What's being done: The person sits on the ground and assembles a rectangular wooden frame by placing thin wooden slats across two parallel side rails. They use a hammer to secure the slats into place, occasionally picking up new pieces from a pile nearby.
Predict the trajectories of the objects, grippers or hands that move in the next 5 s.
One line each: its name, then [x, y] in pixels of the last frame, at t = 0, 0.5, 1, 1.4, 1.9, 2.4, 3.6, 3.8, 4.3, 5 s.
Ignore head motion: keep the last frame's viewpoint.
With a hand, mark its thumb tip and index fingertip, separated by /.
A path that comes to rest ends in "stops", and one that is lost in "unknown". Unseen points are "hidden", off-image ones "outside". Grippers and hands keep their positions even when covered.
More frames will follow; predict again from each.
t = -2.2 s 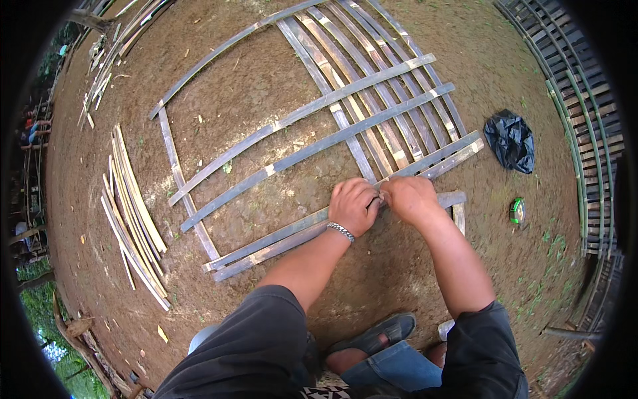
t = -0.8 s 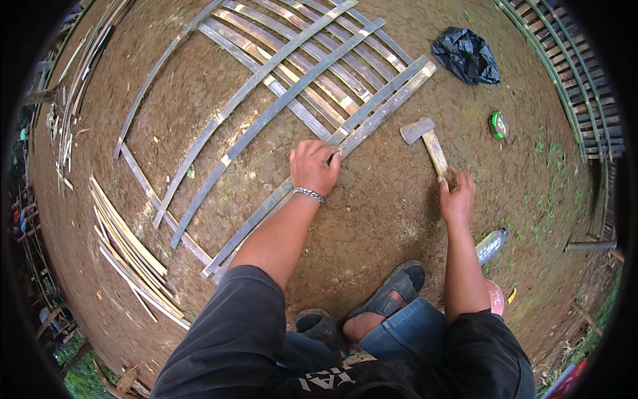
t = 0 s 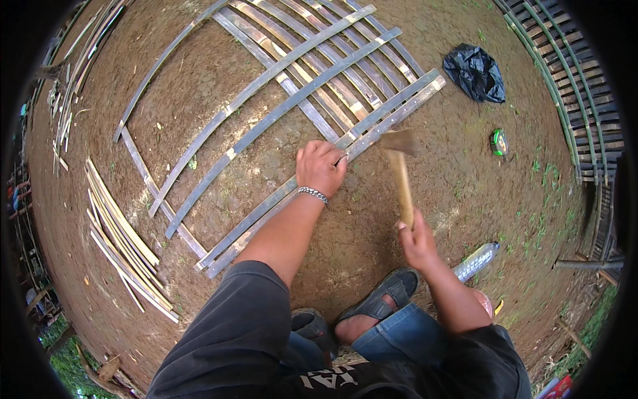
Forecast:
wooden-handled hatchet hammer: [400, 170] [370, 173] [374, 174] [370, 174] [371, 173] [372, 170] [370, 176] [377, 172] [386, 166] [398, 163]
left hand: [344, 159]/[342, 157] [344, 160]/[342, 158] [344, 160]/[342, 158] [343, 161]/[342, 159] [343, 160]/[341, 158] [342, 161]/[342, 156] [332, 156]/[331, 132] stops
right hand: [402, 224]/[405, 207] [387, 223]/[390, 202] [387, 225]/[391, 203] [388, 224]/[391, 201] [387, 224]/[390, 201] [386, 224]/[390, 201] [391, 224]/[394, 198] [391, 224]/[395, 197] [395, 221]/[399, 196] [392, 218]/[396, 192]

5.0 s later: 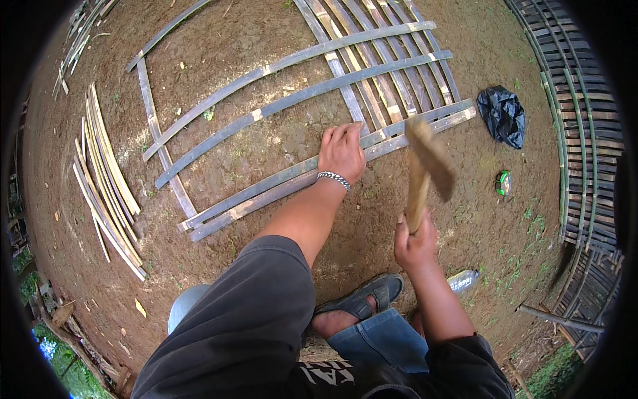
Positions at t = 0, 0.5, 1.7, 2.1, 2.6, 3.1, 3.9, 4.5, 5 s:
wooden-handled hatchet hammer: [421, 175] [396, 188] [441, 215] stops
left hand: [356, 145]/[361, 125] [356, 146]/[361, 126] [238, 369]/[233, 359] [258, 367]/[252, 356] [272, 377]/[265, 365] [253, 376]/[246, 365] stops
right hand: [400, 223]/[410, 200] [399, 236]/[406, 215] [350, 312]/[353, 320] [342, 323]/[365, 322] [343, 323]/[363, 321] [343, 320]/[358, 319] [344, 322]/[363, 321] [347, 321]/[370, 320] [346, 320]/[375, 314]

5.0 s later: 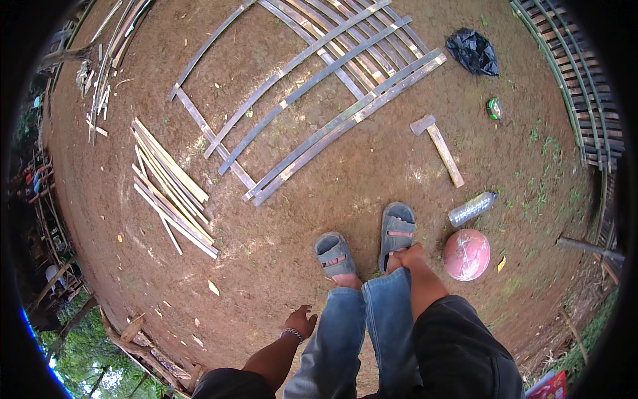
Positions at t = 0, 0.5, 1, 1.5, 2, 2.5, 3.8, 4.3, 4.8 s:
left hand: [315, 316]/[308, 308] [318, 315]/[310, 307] [318, 312]/[311, 304] [319, 321]/[310, 311] [329, 324]/[329, 311] [352, 341]/[344, 325] [264, 382]/[260, 375] [272, 385]/[271, 379] [196, 376]/[198, 366]
right hand: [390, 255]/[415, 248] [391, 254]/[413, 253] [390, 252]/[411, 254] [423, 274]/[433, 270] [435, 283]/[436, 269] [405, 291]/[394, 263] [326, 362]/[312, 331] outside/[379, 388] [349, 356]/[351, 337]

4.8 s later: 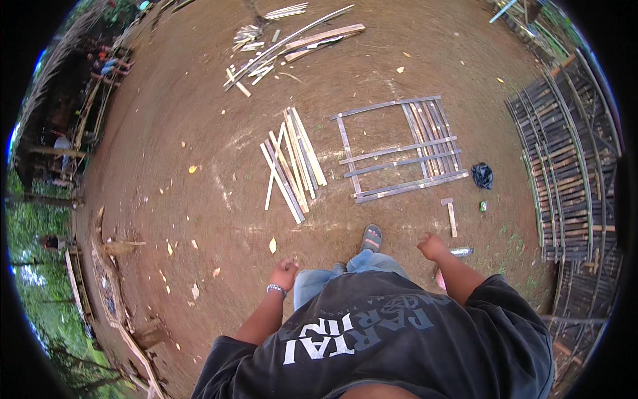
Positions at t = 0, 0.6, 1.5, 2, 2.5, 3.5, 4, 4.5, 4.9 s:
left hand: [294, 267]/[291, 265] [236, 245]/[241, 257] [231, 223]/[229, 229] [234, 236]/[231, 240] [228, 236]/[226, 239] [226, 241]/[226, 240] [227, 236]/[226, 239] [207, 220]/[209, 223] [199, 199]/[202, 204]
right hand: [419, 245]/[417, 242] [381, 246]/[390, 249] [352, 266]/[366, 267] [334, 240]/[349, 233] [338, 241]/[354, 234] [332, 244]/[352, 237] [345, 240]/[360, 234] [324, 176]/[330, 172] [351, 187]/[359, 186]

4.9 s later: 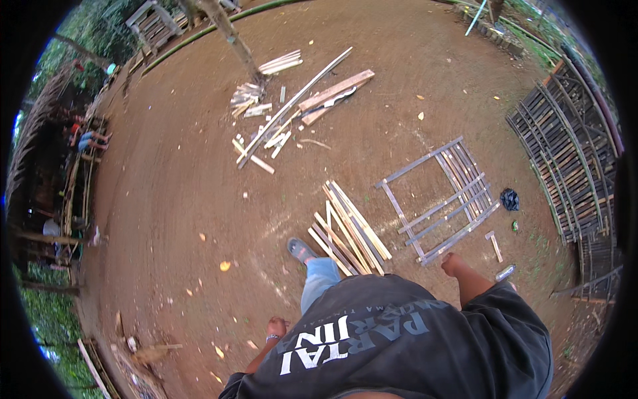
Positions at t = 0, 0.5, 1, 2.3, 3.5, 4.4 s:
thin pale wooden slat: [362, 219] [362, 219] [362, 219] [362, 219] [351, 240] [351, 233]
left hand: [277, 321]/[281, 324] [217, 201]/[220, 202] [272, 183]/[273, 185] [354, 66]/[353, 72] [375, 134]/[376, 135] [373, 143]/[375, 145]
right hand: [438, 264]/[440, 259] [365, 228]/[369, 222] [395, 294]/[393, 291] [354, 106]/[349, 110] [328, 196]/[326, 199] [334, 191]/[335, 193]

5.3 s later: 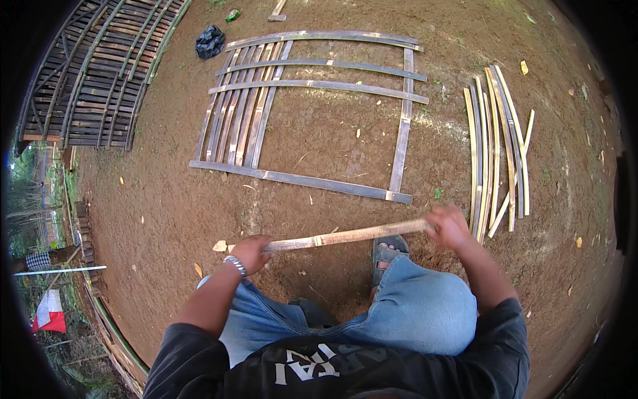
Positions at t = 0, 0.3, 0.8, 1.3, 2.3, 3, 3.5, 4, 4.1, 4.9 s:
thin pale wooden slat: [334, 237] [288, 219] [263, 258] [286, 186] [288, 139] [286, 122] [278, 108] stops
left hand: [268, 259]/[270, 241] [219, 283]/[216, 273] [212, 312]/[212, 305] [261, 255]/[256, 247] [272, 219]/[265, 214] [275, 208]/[267, 204] [277, 189]/[270, 186] [272, 185]/[263, 180] [274, 185]/[267, 181] [275, 186]/[270, 180]
right hand: [426, 231]/[423, 219] [403, 197]/[404, 174] [406, 207]/[399, 184] [414, 207]/[405, 183] [409, 211]/[401, 186] stops

